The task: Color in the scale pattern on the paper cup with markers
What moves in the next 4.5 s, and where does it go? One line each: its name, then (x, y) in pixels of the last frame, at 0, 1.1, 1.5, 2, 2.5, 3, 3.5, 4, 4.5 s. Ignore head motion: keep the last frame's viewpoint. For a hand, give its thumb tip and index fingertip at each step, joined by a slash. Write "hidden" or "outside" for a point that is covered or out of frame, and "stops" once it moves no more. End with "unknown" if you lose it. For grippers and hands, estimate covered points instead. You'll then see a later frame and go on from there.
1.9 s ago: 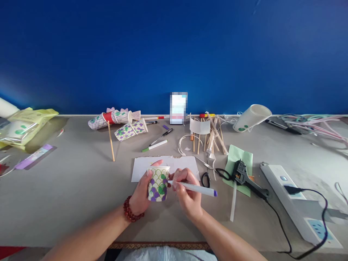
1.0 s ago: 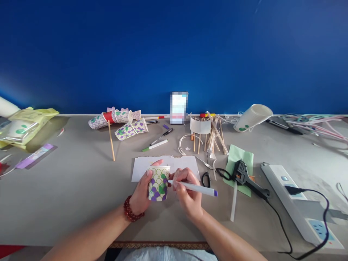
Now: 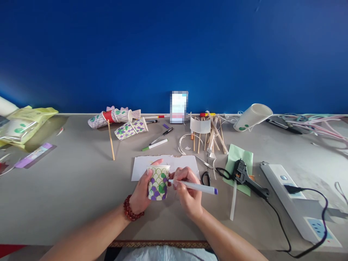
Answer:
white marker with purple end: (194, 186) (193, 189) (193, 189) (192, 189) (192, 187) (193, 188) (193, 185) (196, 179) (196, 185)
right hand: (176, 179)/(178, 186) (175, 181)/(177, 189) (175, 181)/(177, 189) (175, 181)/(176, 189) (175, 179)/(176, 185) (176, 179)/(177, 186) (177, 178)/(177, 185) (180, 172)/(182, 179) (180, 177)/(181, 183)

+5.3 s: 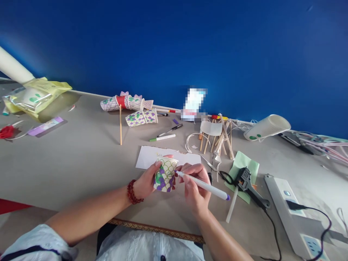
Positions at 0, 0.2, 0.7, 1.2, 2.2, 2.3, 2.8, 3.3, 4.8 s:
white marker with purple end: (202, 185) (201, 184) (203, 185) (200, 182) (199, 183) (199, 182) (198, 181) (199, 182) (193, 190)
left hand: (161, 160)/(173, 156) (161, 162)/(172, 157) (161, 161)/(172, 155) (162, 159)/(172, 153) (162, 158)/(163, 155) (162, 158)/(163, 156) (163, 160)/(166, 154) (165, 161)/(170, 156) (163, 161)/(162, 153)
right hand: (186, 174)/(187, 177) (184, 173)/(186, 177) (184, 175)/(186, 180) (183, 172)/(185, 174) (182, 172)/(182, 177) (181, 172)/(182, 177) (182, 172)/(184, 174) (182, 173)/(185, 175) (176, 180)/(178, 184)

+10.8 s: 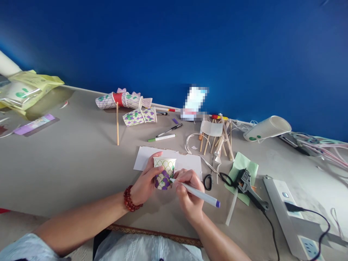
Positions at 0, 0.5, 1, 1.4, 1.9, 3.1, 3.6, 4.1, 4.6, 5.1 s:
right hand: (179, 181)/(179, 187) (179, 180)/(180, 186) (178, 178)/(179, 184) (179, 178)/(179, 184) (181, 180)/(180, 185) (174, 181)/(176, 186) (178, 180)/(179, 186) (178, 179)/(179, 186) (183, 177)/(184, 183) (185, 177)/(185, 183)

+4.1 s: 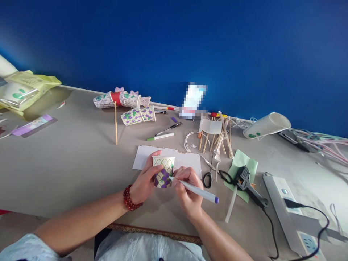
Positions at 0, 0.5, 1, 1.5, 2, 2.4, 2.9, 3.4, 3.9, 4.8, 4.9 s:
right hand: (177, 178)/(178, 184) (182, 176)/(183, 181) (184, 175)/(184, 181) (179, 181)/(181, 187) (175, 180)/(177, 184) (174, 180)/(176, 184) (176, 180)/(176, 185) (178, 177)/(178, 183) stops

